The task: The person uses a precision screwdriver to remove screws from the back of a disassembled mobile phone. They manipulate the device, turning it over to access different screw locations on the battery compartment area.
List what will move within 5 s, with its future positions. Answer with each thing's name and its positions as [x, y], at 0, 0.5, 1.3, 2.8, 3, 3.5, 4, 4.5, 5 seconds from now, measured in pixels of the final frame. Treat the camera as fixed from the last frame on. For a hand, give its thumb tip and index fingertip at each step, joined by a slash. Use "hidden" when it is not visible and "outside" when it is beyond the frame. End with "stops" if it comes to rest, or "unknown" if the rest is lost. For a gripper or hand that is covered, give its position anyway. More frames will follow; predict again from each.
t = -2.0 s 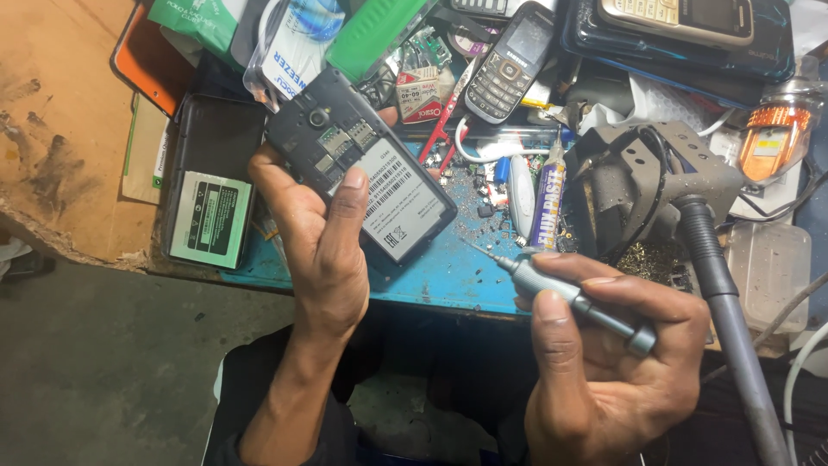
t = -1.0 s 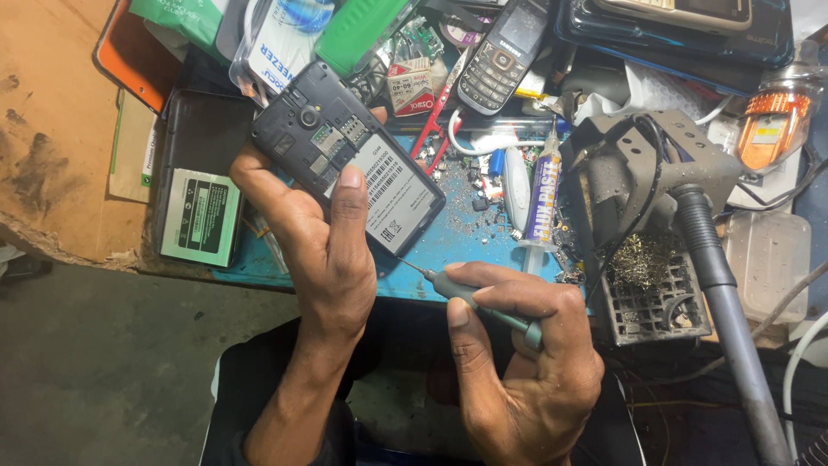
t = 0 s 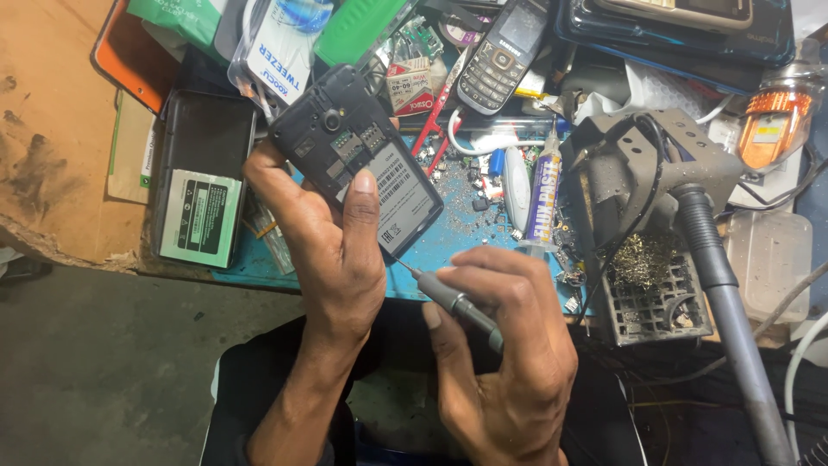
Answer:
black smartphone with back cover off: [357, 160] [358, 157] [355, 156] [354, 173] [353, 162] [346, 176] [348, 178] [349, 185] [354, 189]
silver precision screwdriver: [453, 303] [458, 305] [456, 306] [478, 306] [474, 307] [484, 312] [477, 318] [483, 329] [489, 333]
left hand: [366, 178]/[309, 142] [363, 172]/[305, 142] [362, 173]/[300, 143] [364, 179]/[302, 165] [362, 179]/[276, 140] [363, 185]/[294, 170] [365, 184]/[279, 164] [366, 186]/[298, 170] [368, 192]/[306, 169]
right hand: [425, 299]/[451, 282] [430, 290]/[452, 283] [431, 306]/[450, 289] [452, 291]/[469, 280] [448, 312]/[460, 290] [449, 300]/[467, 292] [449, 305]/[466, 306] [441, 297]/[471, 313] [469, 335]/[466, 314]

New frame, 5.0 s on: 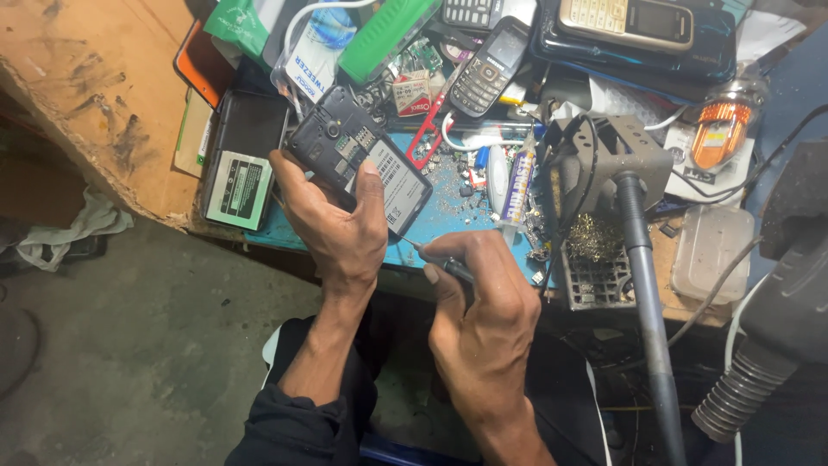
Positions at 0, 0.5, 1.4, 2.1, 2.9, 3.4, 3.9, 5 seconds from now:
black smartphone with back cover off: [360, 163] [366, 161] [372, 161] [367, 144] [359, 140] [359, 138] [356, 133] [382, 164]
silver precision screwdriver: [453, 268] [457, 268] [473, 268] [449, 306] [505, 283] [498, 282] [505, 284] [507, 283]
left hand: [370, 165]/[325, 145] [376, 162]/[332, 137] [381, 165]/[336, 137] [375, 145]/[339, 135] [369, 140]/[339, 117] [369, 143]/[337, 112] [358, 144]/[283, 100] [382, 169]/[346, 133]
right hand: [439, 273]/[434, 249] [433, 264]/[440, 249] [450, 240]/[457, 258] [442, 290]/[454, 291] [491, 283]/[498, 275] [486, 283]/[491, 275] [490, 286]/[500, 275] [497, 286]/[504, 278]

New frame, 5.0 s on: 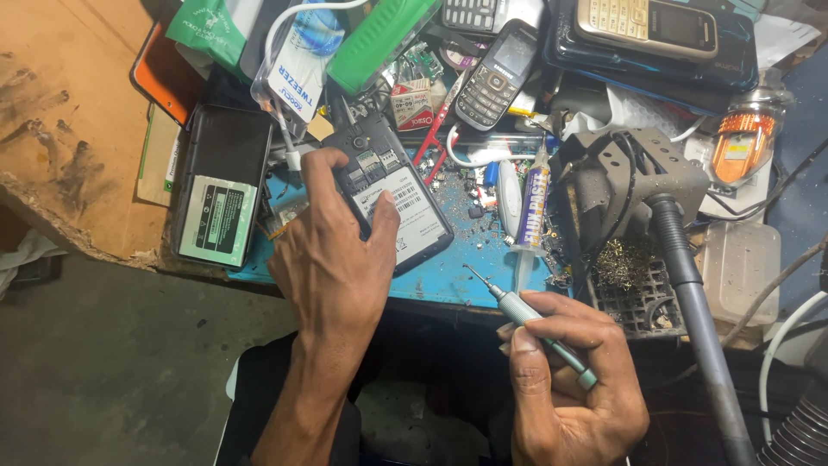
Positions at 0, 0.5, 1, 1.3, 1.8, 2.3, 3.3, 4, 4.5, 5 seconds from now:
silver precision screwdriver: [538, 329] [547, 327] [543, 325] [548, 326] [557, 327] [554, 325] [549, 326] [546, 328] [546, 328] [548, 321]
left hand: [385, 198]/[342, 159] [443, 263]/[444, 211] [456, 259]/[450, 199] [451, 258]/[441, 198] [456, 270]/[460, 210] [478, 265]/[479, 244] [466, 253]/[473, 249] [460, 256]/[472, 252] [449, 253]/[474, 242] [343, 181]/[337, 167]
right hand: [525, 332]/[535, 323] [537, 327]/[549, 322] [534, 329]/[548, 321] [541, 329]/[557, 321] [548, 330]/[564, 322] [549, 327]/[562, 322] [546, 331]/[557, 320] [539, 332]/[551, 324] [537, 333]/[548, 325] [546, 331]/[557, 320]

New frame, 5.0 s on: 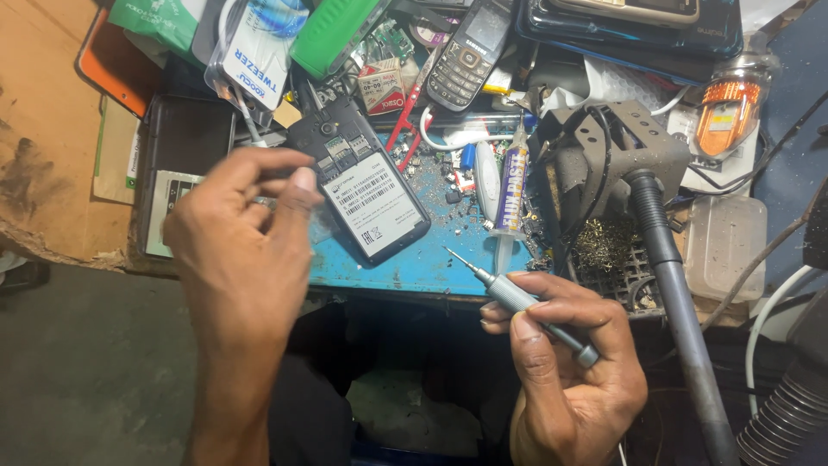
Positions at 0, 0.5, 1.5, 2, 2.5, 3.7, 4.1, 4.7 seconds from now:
black smartphone with back cover off: [357, 181] [357, 181] [361, 180] [359, 182] [363, 180] [360, 185] [347, 198] [342, 204]
silver precision screwdriver: [529, 309] [519, 315] [488, 320] [475, 313] [466, 315] [462, 308] [462, 314] [465, 324]
left hand: [309, 173]/[304, 159] [350, 205]/[266, 152] [353, 192]/[301, 137] [354, 194]/[299, 141] [357, 199]/[312, 136] [363, 212]/[317, 161] [365, 210]/[308, 189] [359, 217]/[303, 189]
right hand: [527, 320]/[538, 308] [515, 320]/[523, 311] [480, 326]/[484, 317] [465, 318]/[469, 312] [451, 316]/[459, 313] [439, 294]/[458, 290] [440, 299]/[458, 286] [436, 323]/[458, 307]

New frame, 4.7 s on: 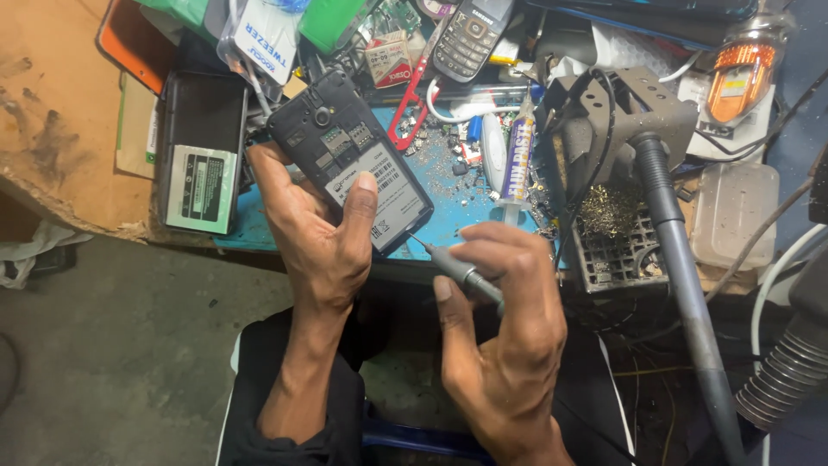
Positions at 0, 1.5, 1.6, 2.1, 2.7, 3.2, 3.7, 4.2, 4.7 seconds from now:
silver precision screwdriver: [470, 277] [462, 275] [462, 276] [451, 278] [458, 276] stops
left hand: [366, 176]/[312, 148] [366, 175]/[318, 110] [366, 173]/[318, 109] [367, 173]/[316, 111] [367, 174]/[318, 111] [371, 174]/[320, 112] [372, 173]/[308, 108] [371, 175]/[314, 112] [371, 174]/[319, 114]
right hand: [442, 278]/[463, 260] [438, 266]/[461, 253] [444, 281]/[465, 263] [434, 277]/[447, 266] [437, 280]/[448, 263] [431, 272]/[446, 265] [442, 277]/[448, 264] stops

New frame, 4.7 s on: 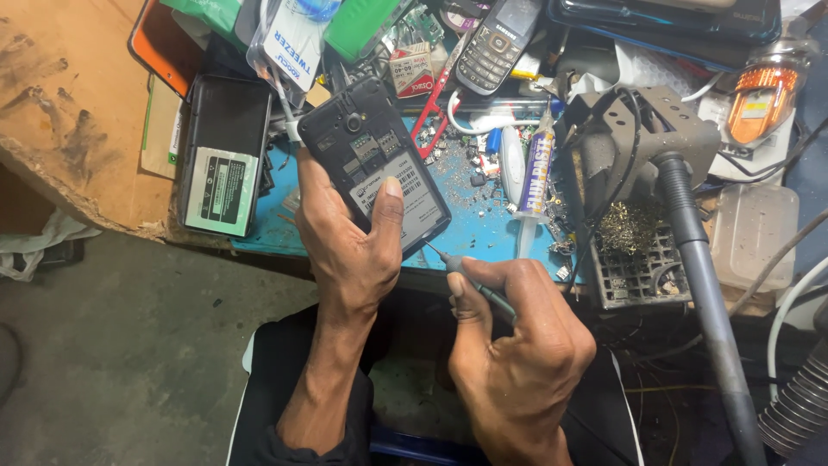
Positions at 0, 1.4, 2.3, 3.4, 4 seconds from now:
silver precision screwdriver: [479, 286] [478, 290] [512, 297] [544, 309] [554, 301]
left hand: [392, 184]/[343, 124] [393, 185]/[341, 123] [394, 170]/[358, 125] [398, 172]/[329, 137] [468, 236]/[460, 224]
right hand: [457, 276]/[473, 272] [462, 293]/[463, 275] [496, 279]/[510, 278] [523, 302]/[537, 290] [532, 301]/[553, 288]

